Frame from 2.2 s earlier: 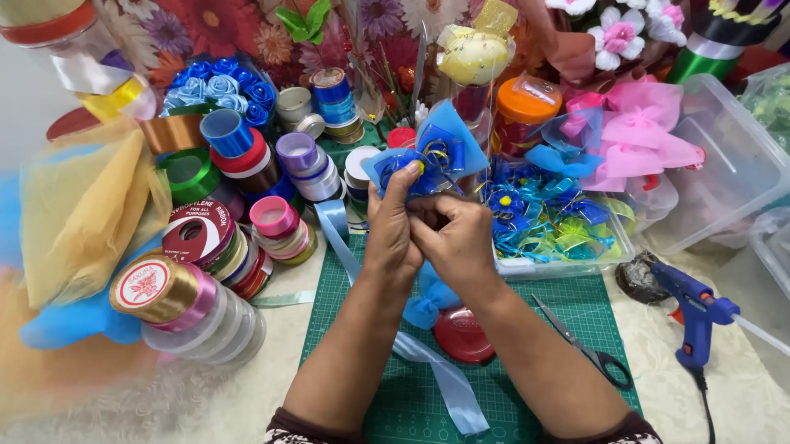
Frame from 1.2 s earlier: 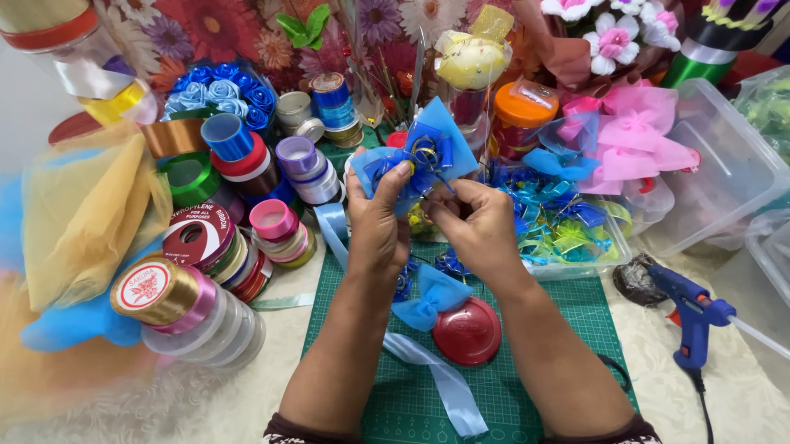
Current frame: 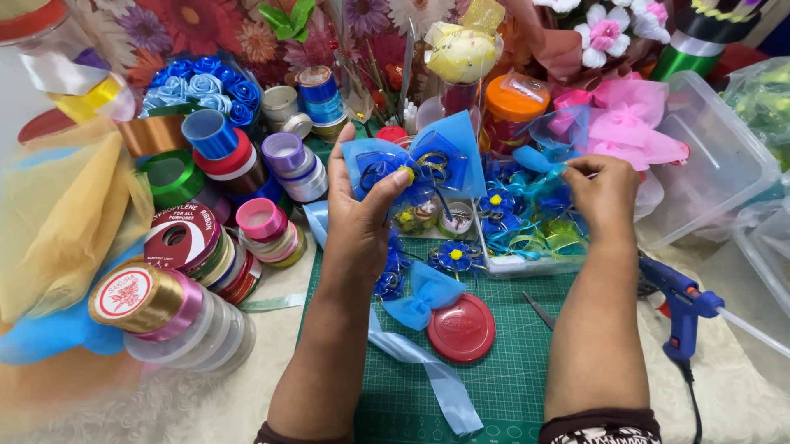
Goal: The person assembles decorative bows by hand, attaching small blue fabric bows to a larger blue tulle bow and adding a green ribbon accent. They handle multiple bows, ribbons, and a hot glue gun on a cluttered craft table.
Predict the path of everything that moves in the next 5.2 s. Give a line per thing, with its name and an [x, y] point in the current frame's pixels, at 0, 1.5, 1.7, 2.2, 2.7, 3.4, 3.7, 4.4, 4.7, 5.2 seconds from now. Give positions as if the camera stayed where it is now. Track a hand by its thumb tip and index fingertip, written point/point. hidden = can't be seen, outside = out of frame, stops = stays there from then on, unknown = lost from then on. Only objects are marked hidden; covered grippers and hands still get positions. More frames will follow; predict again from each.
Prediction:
teal ribbon bow with gold edges: hidden hidden hidden hidden hidden hidden hidden [540, 140] [542, 144] [502, 173]
sheer pale blue tulle bow: [562, 128] [562, 128] [562, 128] [562, 128] [562, 128] [562, 128] [562, 128] [572, 111] [574, 108] [543, 110]
right hand: [565, 171]/[565, 166] [556, 173]/[552, 165] [541, 177]/[531, 173] [534, 211]/[517, 204] [518, 189]/[513, 184] [509, 220]/[506, 220] [513, 192]/[516, 198] [558, 140]/[558, 124] [564, 129]/[563, 116] [645, 185]/[641, 168]

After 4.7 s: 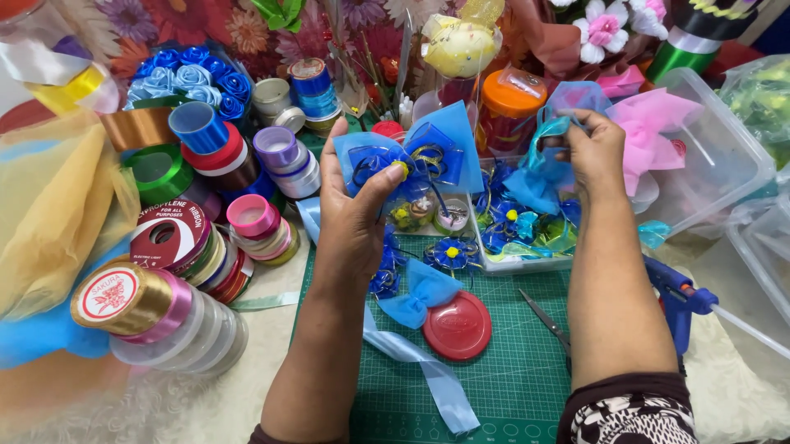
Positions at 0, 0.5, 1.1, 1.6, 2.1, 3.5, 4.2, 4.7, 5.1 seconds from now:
large blue tulle bow: [409, 155] [409, 153] [409, 152] [408, 150] [418, 157] [759, 87] [661, 85] [577, 162] [519, 217]
dark blue ribbon bow with yellow center: [400, 169] [408, 169] [405, 169] [402, 169] [413, 173] outside [769, 126] [614, 197] [512, 306]
teal ribbon bow with gold edges: [652, 232] [652, 232] [634, 229] [630, 220] [547, 150] hidden hidden hidden [546, 182]
teal ribbon bow with gold edges: [544, 139] [503, 169] [503, 169] [503, 169] [503, 169] hidden hidden hidden hidden
sheer pale blue tulle bow: [575, 104] [546, 106] stops
left hand: [399, 169]/[341, 122] [397, 169]/[345, 121] [395, 167]/[345, 121] [395, 167]/[342, 119] [409, 170]/[352, 120] [763, 111]/outside [638, 117]/[554, 22] [536, 166]/[551, 156] [484, 196]/[502, 205]
right hand: [562, 124]/[561, 111] [642, 182]/[638, 165] [666, 207]/[650, 222] [666, 199]/[642, 200] [588, 137]/[588, 133] [744, 112]/[717, 103] [656, 112]/[642, 89] [596, 174]/[610, 175] [521, 296]/[529, 270]

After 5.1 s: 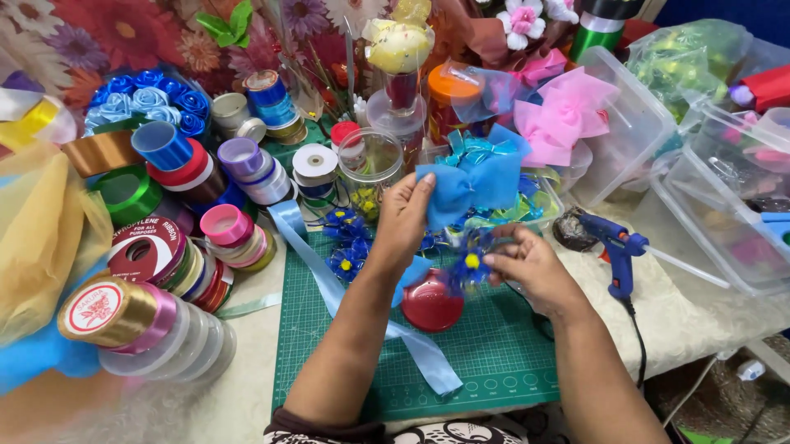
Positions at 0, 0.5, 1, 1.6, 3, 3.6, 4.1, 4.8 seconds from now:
large blue tulle bow: [469, 185] [407, 144] [406, 143] [439, 171] [426, 147] [424, 143] [430, 146] [430, 152]
dark blue ribbon bow with yellow center: [472, 261] [478, 307] stops
teal ribbon bow with gold edges: [479, 149] [479, 149] [482, 156] [456, 123] [417, 140] [424, 133] [450, 135] [447, 140]
left hand: [436, 170]/[454, 177] [358, 132]/[378, 131] [359, 132]/[379, 131] [415, 158]/[432, 161] [419, 150]/[416, 143] [436, 162]/[409, 135] [440, 162]/[419, 141] [450, 172]/[421, 158]
right hand: [486, 260]/[490, 237] [473, 201]/[485, 185] [501, 167]/[497, 163] [469, 150]/[467, 144] [447, 148]/[451, 143] [446, 152]/[463, 130] [440, 161]/[450, 145] [444, 157]/[451, 149]

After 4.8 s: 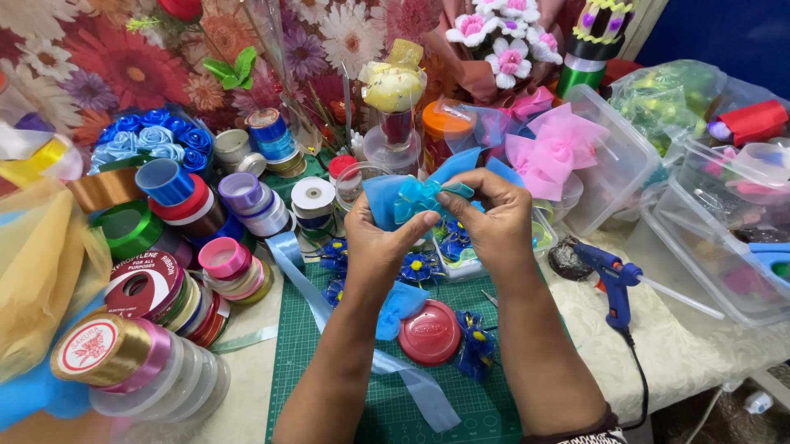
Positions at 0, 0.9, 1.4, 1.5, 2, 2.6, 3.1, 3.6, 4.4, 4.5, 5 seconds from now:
large blue tulle bow: [422, 190] [417, 195] [413, 192] [411, 192] [410, 191] [409, 191] [461, 145] [457, 150] [416, 182] [409, 185] [392, 183]
dark blue ribbon bow with yellow center: [475, 342] [469, 340] [468, 341] [467, 340] [468, 337] [463, 300] [452, 317] [460, 312] [506, 280] [522, 274] [535, 252]
teal ribbon bow with gold edges: [428, 197] [419, 199] [415, 198] [414, 198] [413, 196] [412, 196] [462, 150] [458, 155] [420, 186] [414, 188] [396, 188]
left hand: [441, 210]/[415, 196] [416, 206]/[402, 178] [412, 205]/[396, 176] [410, 204]/[396, 176] [409, 203]/[394, 174] [407, 203]/[393, 178] [458, 155]/[439, 140] [454, 164]/[438, 149] [413, 195]/[397, 169] [408, 197]/[392, 172] [389, 198]/[371, 169]
right hand: [436, 195]/[443, 187] [486, 355]/[470, 349] [484, 353]/[466, 352] [485, 352]/[468, 353] [477, 339]/[471, 329] [482, 300]/[481, 297] [463, 316]/[463, 314] [472, 313]/[471, 310] [521, 289]/[533, 281] [533, 286]/[552, 282] [549, 263]/[580, 262]

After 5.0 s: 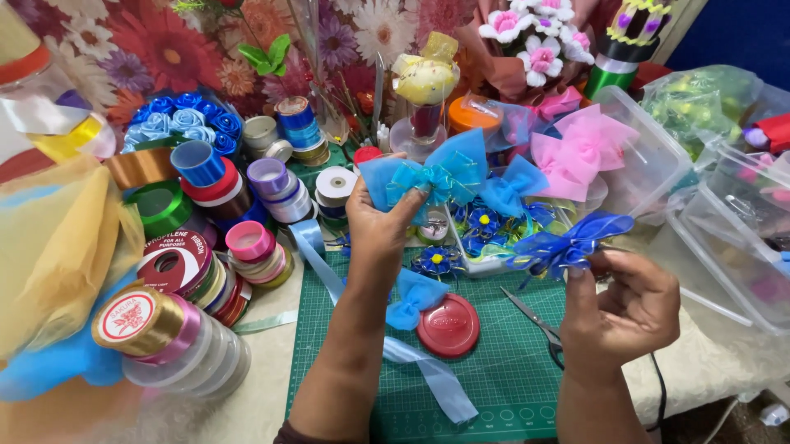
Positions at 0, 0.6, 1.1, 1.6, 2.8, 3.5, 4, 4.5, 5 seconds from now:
large blue tulle bow: [425, 174] [428, 176] [450, 182] [457, 182] [468, 187] [447, 184] [437, 178] [447, 183] [445, 185]
dark blue ribbon bow with yellow center: [570, 247] [499, 310] [518, 302] stops
teal ribbon bow with gold edges: [428, 179] [432, 180] [453, 188] [456, 185] [464, 187] [444, 184] [445, 181] [449, 188] [447, 187]
left hand: [422, 188]/[404, 158] [435, 192]/[408, 156] [454, 199]/[431, 160] [449, 191]/[435, 168] [419, 166]/[446, 173] [449, 194]/[409, 166] [452, 192]/[399, 152] [454, 201]/[406, 152] [451, 199]/[403, 151]
right hand: [581, 260]/[613, 260] [515, 299]/[512, 290] [458, 214]/[486, 132] [460, 191]/[474, 146] [475, 188]/[491, 151] [497, 166]/[515, 140] [459, 195]/[474, 160] [459, 192]/[464, 177] [471, 184]/[476, 162]

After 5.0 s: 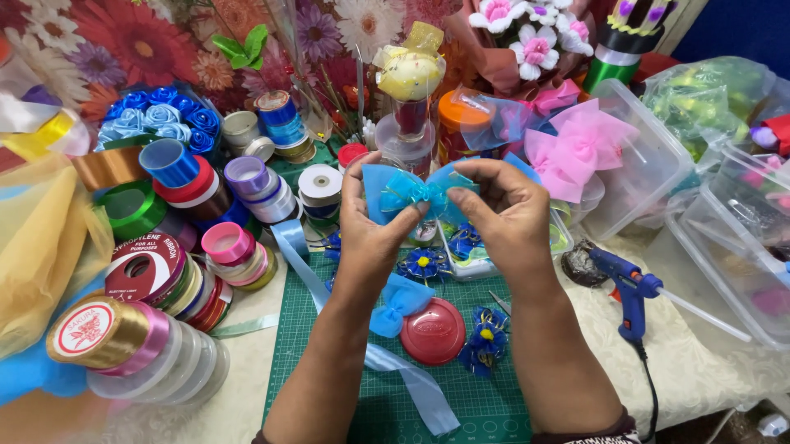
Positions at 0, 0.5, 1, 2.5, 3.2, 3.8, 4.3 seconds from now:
large blue tulle bow: [422, 191] [420, 187] [420, 186] [392, 175] stops
teal ribbon bow with gold edges: [425, 194] [418, 192] [424, 186] [401, 181] stops
left hand: [428, 206]/[379, 153] [425, 204]/[375, 153] [419, 191]/[406, 181] [388, 176]/[373, 170] [387, 180]/[370, 170] [390, 180]/[374, 169] [393, 181]/[377, 173]
right hand: [449, 190]/[455, 167] [435, 205]/[429, 187] [440, 196]/[436, 194] [485, 214]/[476, 201] [419, 250]/[419, 252] [424, 247]/[416, 243] [461, 235]/[450, 217]

